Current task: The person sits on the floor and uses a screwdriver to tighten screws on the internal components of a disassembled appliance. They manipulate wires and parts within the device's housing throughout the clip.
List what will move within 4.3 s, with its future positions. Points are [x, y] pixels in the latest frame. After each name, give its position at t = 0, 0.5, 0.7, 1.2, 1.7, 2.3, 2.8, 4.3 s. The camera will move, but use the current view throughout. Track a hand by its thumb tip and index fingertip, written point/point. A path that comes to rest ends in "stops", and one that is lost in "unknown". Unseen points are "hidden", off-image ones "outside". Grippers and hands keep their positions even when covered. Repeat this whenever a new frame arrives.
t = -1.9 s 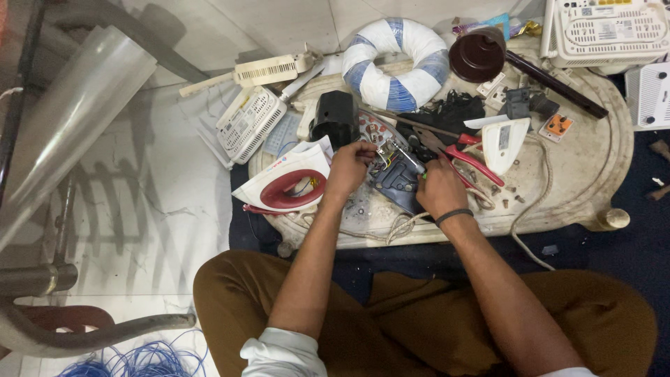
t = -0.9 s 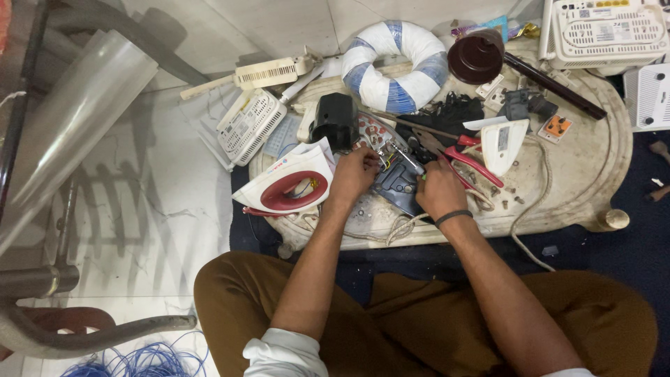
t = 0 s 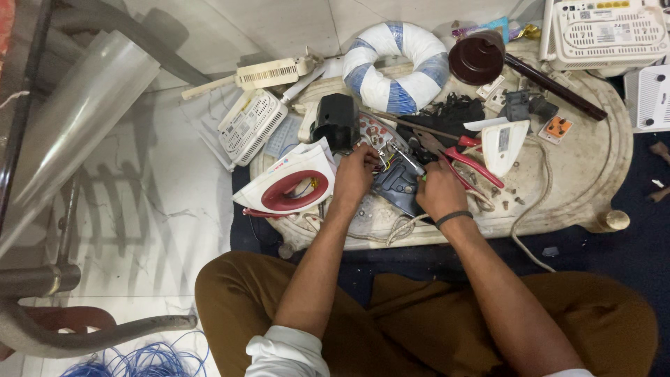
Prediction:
green-handled screwdriver: [417, 167] [416, 167] [417, 167] [418, 163] [408, 164] [411, 164] [403, 165] [400, 168]
right hand: [421, 181]/[427, 174] [421, 180]/[427, 170] [420, 179]/[426, 171] [416, 170]/[423, 160] [399, 169]/[406, 160] [399, 169]/[403, 167] [393, 170]/[398, 163] [388, 171]/[392, 165]

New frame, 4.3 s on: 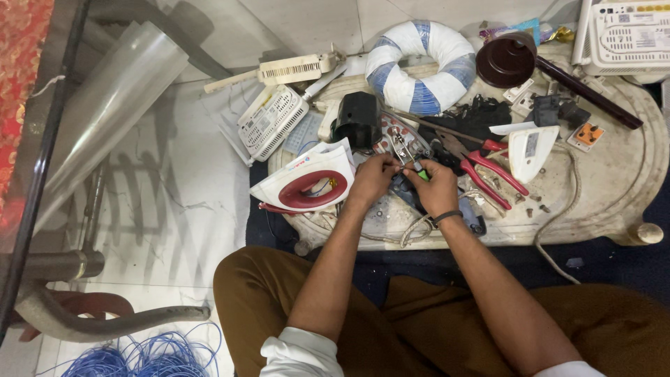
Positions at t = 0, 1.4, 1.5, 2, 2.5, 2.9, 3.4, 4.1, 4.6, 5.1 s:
green-handled screwdriver: [419, 169] [410, 169] [411, 167] [415, 165] [417, 169] [419, 167] [417, 163] [414, 153] [414, 156] [419, 164]
left hand: [397, 167]/[395, 165] [397, 182]/[399, 171] [397, 181]/[399, 169] [387, 183]/[393, 164] [395, 172]/[395, 168] stops

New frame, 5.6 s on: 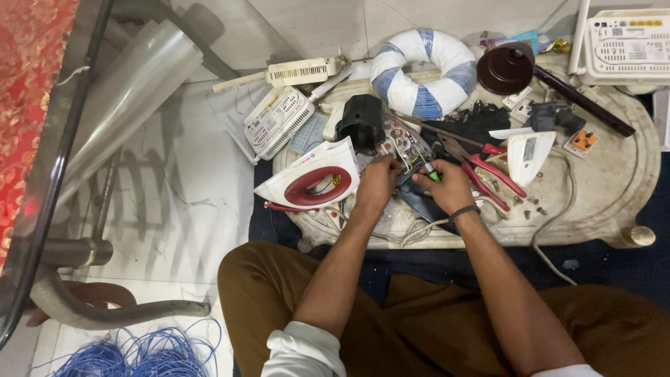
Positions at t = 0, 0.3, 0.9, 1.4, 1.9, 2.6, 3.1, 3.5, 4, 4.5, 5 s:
green-handled screwdriver: [430, 170] [427, 164] [438, 193] [437, 192] [435, 193] [436, 192] [435, 192] [437, 191] [440, 192] [437, 194] [434, 195]
left hand: [397, 172]/[396, 167] [397, 169]/[393, 164] [396, 168]/[394, 162] [395, 168]/[393, 163] [396, 168]/[394, 163] [396, 167]/[395, 163] [397, 167]/[395, 163] [397, 168]/[396, 159] [396, 170]/[396, 146] [394, 173]/[397, 151] [397, 171]/[392, 158]
right hand: [415, 179]/[422, 175] [422, 173]/[423, 169] [430, 196]/[433, 184] [431, 196]/[434, 185] [429, 199]/[430, 188] [432, 194]/[432, 194] [430, 197]/[433, 185] [430, 197]/[431, 183] [435, 197]/[435, 182] [429, 199]/[436, 194] [427, 198]/[431, 193]

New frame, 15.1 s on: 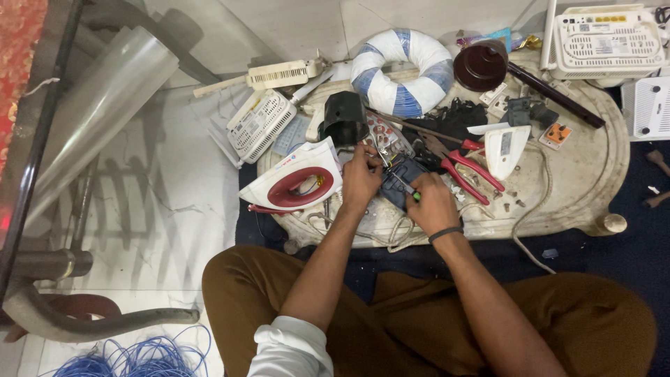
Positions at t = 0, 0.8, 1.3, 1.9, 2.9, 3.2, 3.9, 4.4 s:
right hand: [410, 194]/[414, 183] [407, 193]/[417, 185] [403, 188]/[413, 197] [402, 194]/[411, 189] [403, 195]/[411, 188] [404, 195]/[412, 189] stops

